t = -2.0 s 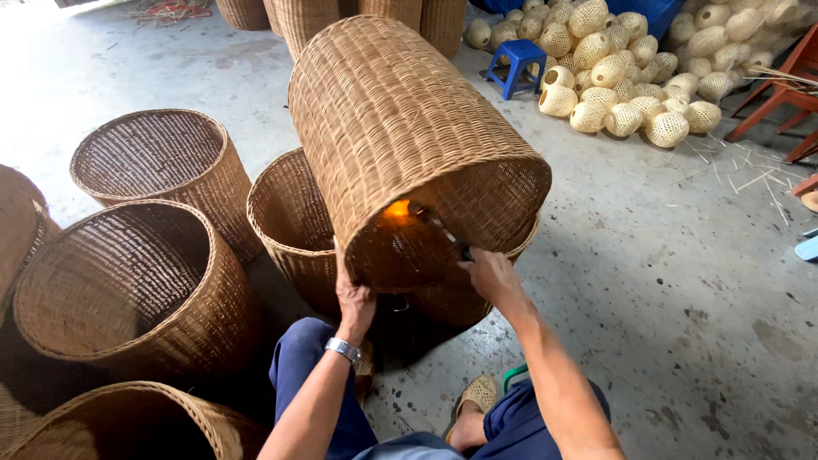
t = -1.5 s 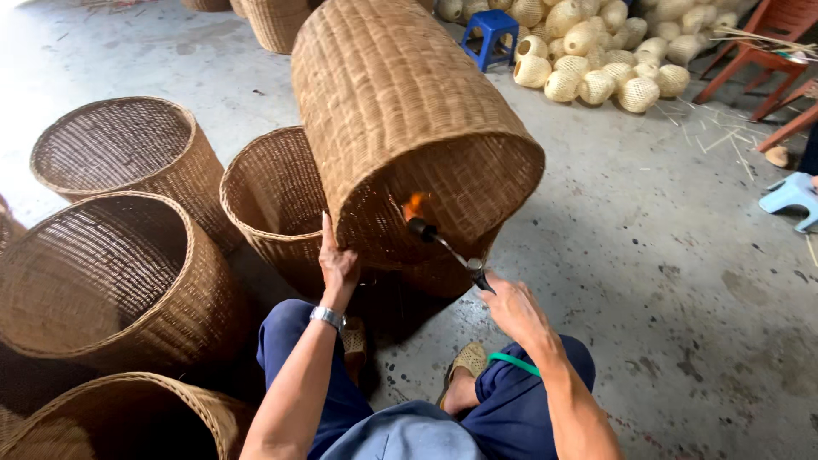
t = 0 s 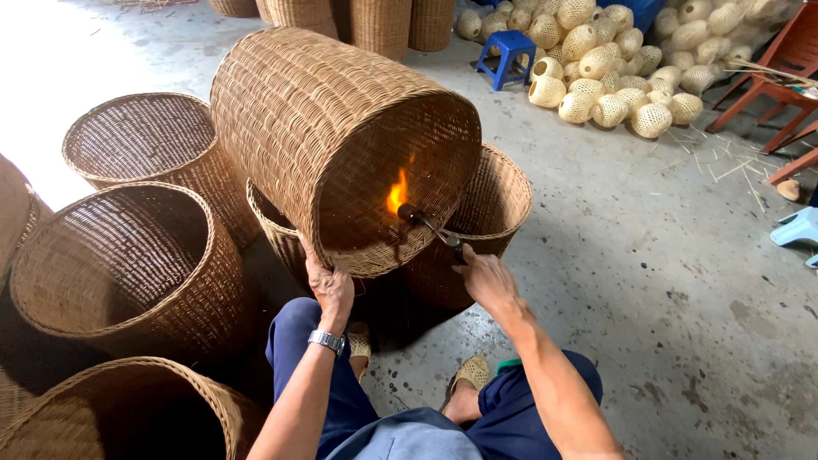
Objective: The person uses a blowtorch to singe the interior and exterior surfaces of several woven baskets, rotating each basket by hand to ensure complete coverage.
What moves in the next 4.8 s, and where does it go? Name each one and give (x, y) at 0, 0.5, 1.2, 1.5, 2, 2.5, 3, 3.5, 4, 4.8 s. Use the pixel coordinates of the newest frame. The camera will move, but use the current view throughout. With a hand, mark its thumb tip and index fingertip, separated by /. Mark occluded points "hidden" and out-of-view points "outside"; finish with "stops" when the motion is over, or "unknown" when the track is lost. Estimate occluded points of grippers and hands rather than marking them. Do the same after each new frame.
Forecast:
large cylindrical wicker basket: (345, 147) (354, 141) (358, 132) (356, 134) (376, 142) (400, 138) (397, 151) (400, 159) (399, 164) (392, 165)
gas blowtorch with green hose: (437, 231) (406, 199) (387, 172) (382, 187) (394, 217) (406, 206) (415, 196) (415, 216) (423, 243) (457, 290)
left hand: (334, 254)/(299, 232) (329, 256)/(299, 225) (315, 252)/(291, 205) (314, 254)/(291, 206) (310, 248)/(294, 187) (360, 248)/(321, 204) (314, 250)/(297, 202) (333, 258)/(314, 217) (335, 273)/(317, 227) (339, 282)/(315, 240)
right hand: (459, 264)/(469, 242) (427, 224)/(435, 217) (393, 182)/(393, 177) (381, 198)/(388, 202) (419, 234)/(423, 223) (405, 173)/(411, 160) (415, 206)/(423, 210) (426, 236)/(438, 234) (442, 266)/(452, 261) (468, 329)/(475, 309)

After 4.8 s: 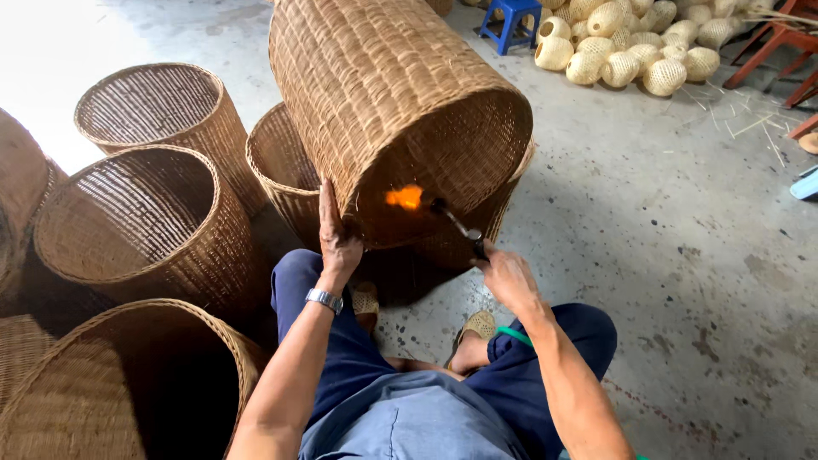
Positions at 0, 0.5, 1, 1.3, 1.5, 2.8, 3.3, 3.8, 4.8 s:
large cylindrical wicker basket: (396, 109) (396, 114) (402, 113) (415, 113) (417, 106) (431, 99) (431, 94) (434, 95) (426, 107)
gas blowtorch with green hose: (461, 229) (473, 263) (508, 251) (478, 243) (481, 225) (451, 164) (457, 158) (464, 152) (456, 188)
left hand: (351, 224)/(327, 181) (369, 230)/(330, 189) (361, 234)/(330, 190) (355, 217)/(326, 170) (356, 223)/(326, 180) (355, 212)/(335, 173) (367, 220)/(345, 183) (365, 211)/(369, 207) (360, 227)/(354, 204)
right hand: (473, 263)/(479, 247) (501, 300)/(501, 282) (522, 287)/(532, 275) (500, 275)/(507, 263) (496, 261)/(497, 250) (456, 187)/(462, 188) (438, 153)/(451, 167) (471, 181)/(480, 182) (460, 201)/(466, 201)

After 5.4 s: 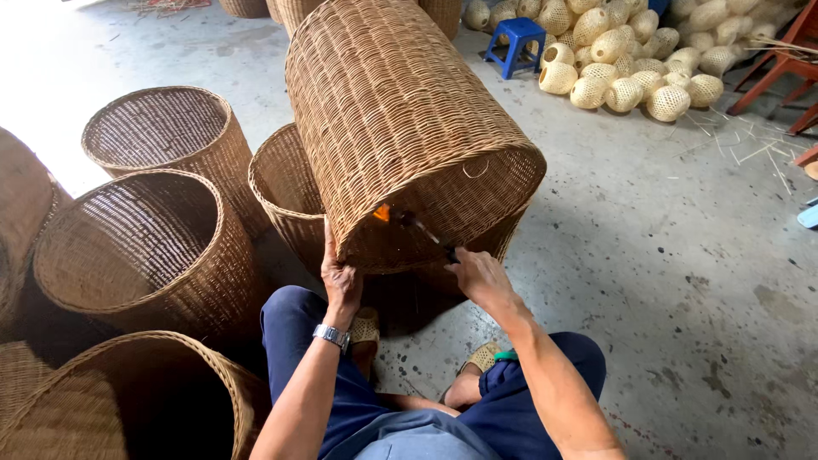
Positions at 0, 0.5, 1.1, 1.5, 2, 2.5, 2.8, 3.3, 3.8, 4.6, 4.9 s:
large cylindrical wicker basket: (406, 134) (403, 132) (412, 143) (418, 144) (427, 132) (431, 130) (423, 128) (431, 135) (428, 137) (423, 134) (423, 144)
gas blowtorch with green hose: (431, 236) (475, 273) (473, 274) (457, 221) (452, 191) (451, 204) (450, 212) (516, 281) (524, 269) (485, 232) (459, 243)
left hand: (358, 258)/(327, 216) (359, 269)/(327, 218) (346, 248)/(321, 201) (346, 238)/(326, 196) (363, 236)/(342, 181) (365, 235)/(348, 181) (374, 237)/(344, 202) (367, 246)/(347, 213) (373, 247)/(339, 207) (384, 246)/(377, 231) (344, 256)/(336, 221)
right hand: (450, 267)/(459, 257) (497, 310)/(507, 293) (496, 311)/(507, 302) (469, 256)/(475, 261) (460, 214)/(467, 212) (449, 186)/(453, 189) (471, 242)/(478, 233) (534, 328)/(548, 305) (532, 313)/(547, 297) (505, 272)/(513, 258) (483, 278)/(493, 275)

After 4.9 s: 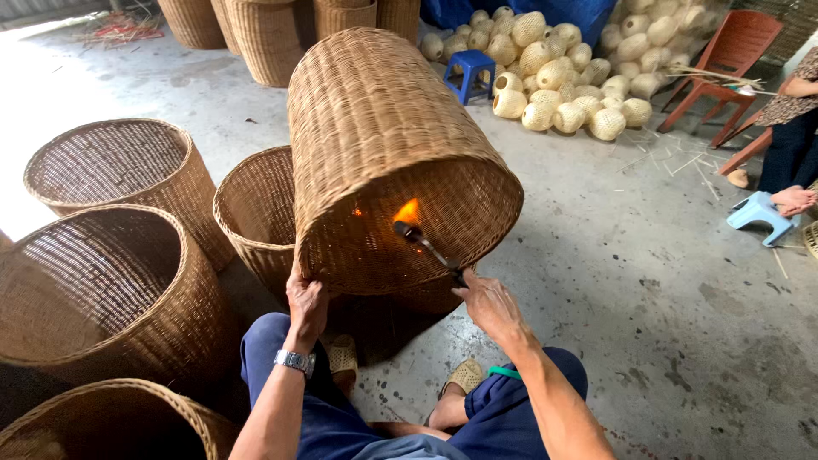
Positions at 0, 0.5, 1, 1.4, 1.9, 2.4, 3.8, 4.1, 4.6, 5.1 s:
large cylindrical wicker basket: (396, 162) (400, 170) (404, 161) (397, 161) (393, 167) (396, 167) (389, 173) (385, 171) (424, 168) (420, 169)
gas blowtorch with green hose: (437, 256) (435, 223) (420, 210) (444, 238) (422, 252) (415, 217) (430, 330) (450, 295) (451, 273) (441, 234)
left hand: (325, 277)/(314, 243) (320, 286)/(303, 240) (337, 278)/(308, 252) (356, 278)/(355, 269) (317, 291)/(295, 243) (317, 291)/(294, 247) (331, 304)/(303, 274) (344, 295)/(308, 264) (349, 281)/(319, 248) (344, 277)/(323, 249)
right hand: (463, 287)/(472, 283) (444, 247)/(454, 241) (424, 215)/(430, 222) (461, 272)/(469, 265) (443, 277)/(449, 264) (414, 223)/(421, 227) (461, 371)/(464, 352) (471, 337)/(478, 322) (465, 314)/(470, 308) (453, 261)/(461, 248)

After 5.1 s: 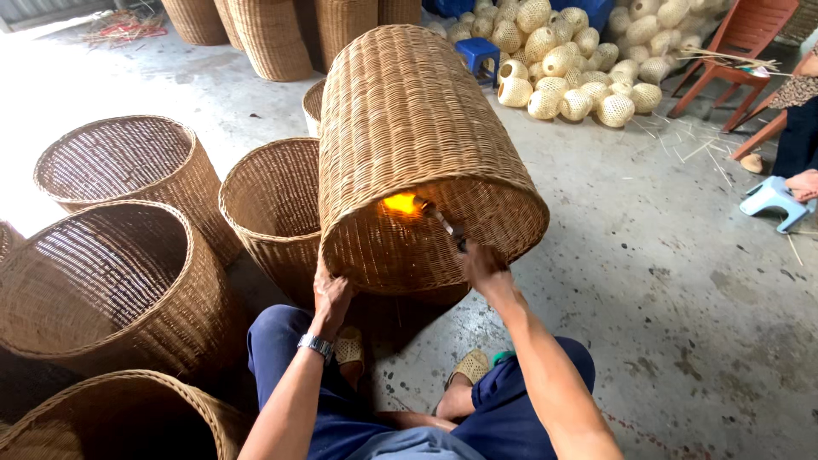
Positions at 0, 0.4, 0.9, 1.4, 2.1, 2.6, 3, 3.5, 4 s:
large cylindrical wicker basket: (424, 162) (418, 157) (418, 148) (384, 165) (376, 167) (398, 161) (406, 159) (405, 152) (416, 149)
gas blowtorch with green hose: (447, 227) (444, 196) (451, 215) (434, 291) (484, 311) (446, 274) (442, 238) (435, 209) hidden
left hand: (350, 271)/(330, 244) (352, 266)/(352, 262) (355, 271)/(355, 262) (317, 278)/(310, 261) (343, 295)/(315, 268) (346, 284)/(311, 240) (349, 269)/(325, 242) (349, 284)/(321, 242) (356, 271)/(340, 243)
right hand: (459, 255)/(468, 242) (445, 200)/(448, 208) (467, 248)/(473, 237) (467, 324)/(471, 298) (506, 354)/(512, 331) (471, 304)/(478, 294) (455, 270)/(463, 258) (443, 225)/(452, 223) (424, 200)/(437, 207)

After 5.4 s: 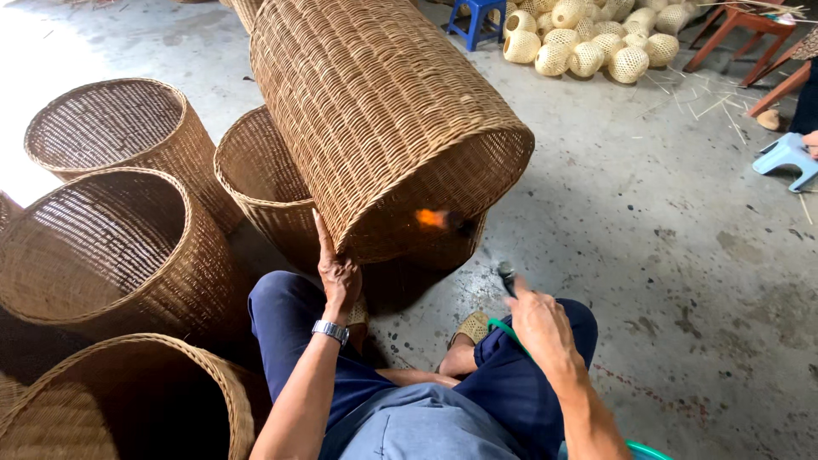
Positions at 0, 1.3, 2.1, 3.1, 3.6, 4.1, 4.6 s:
large cylindrical wicker basket: (386, 121) (383, 120) (372, 126) (362, 134) (370, 123) (371, 128) (412, 111)
gas blowtorch with green hose: (492, 258) (451, 212) (663, 257) (516, 128) (520, 115) (513, 108) (675, 194)
left hand: (351, 250)/(319, 216) (329, 252)/(301, 207) (316, 211)/(252, 173) (45, 155)/(86, 59) (92, 172)/(115, 91) (306, 239)/(267, 210) (345, 223)/(327, 198)
right hand: (506, 301)/(514, 281) (464, 250)/(475, 244) (630, 325)/(624, 309) (461, 203)/(491, 201) (472, 183)/(494, 177) (484, 168)/(495, 168) (646, 248)/(642, 256)

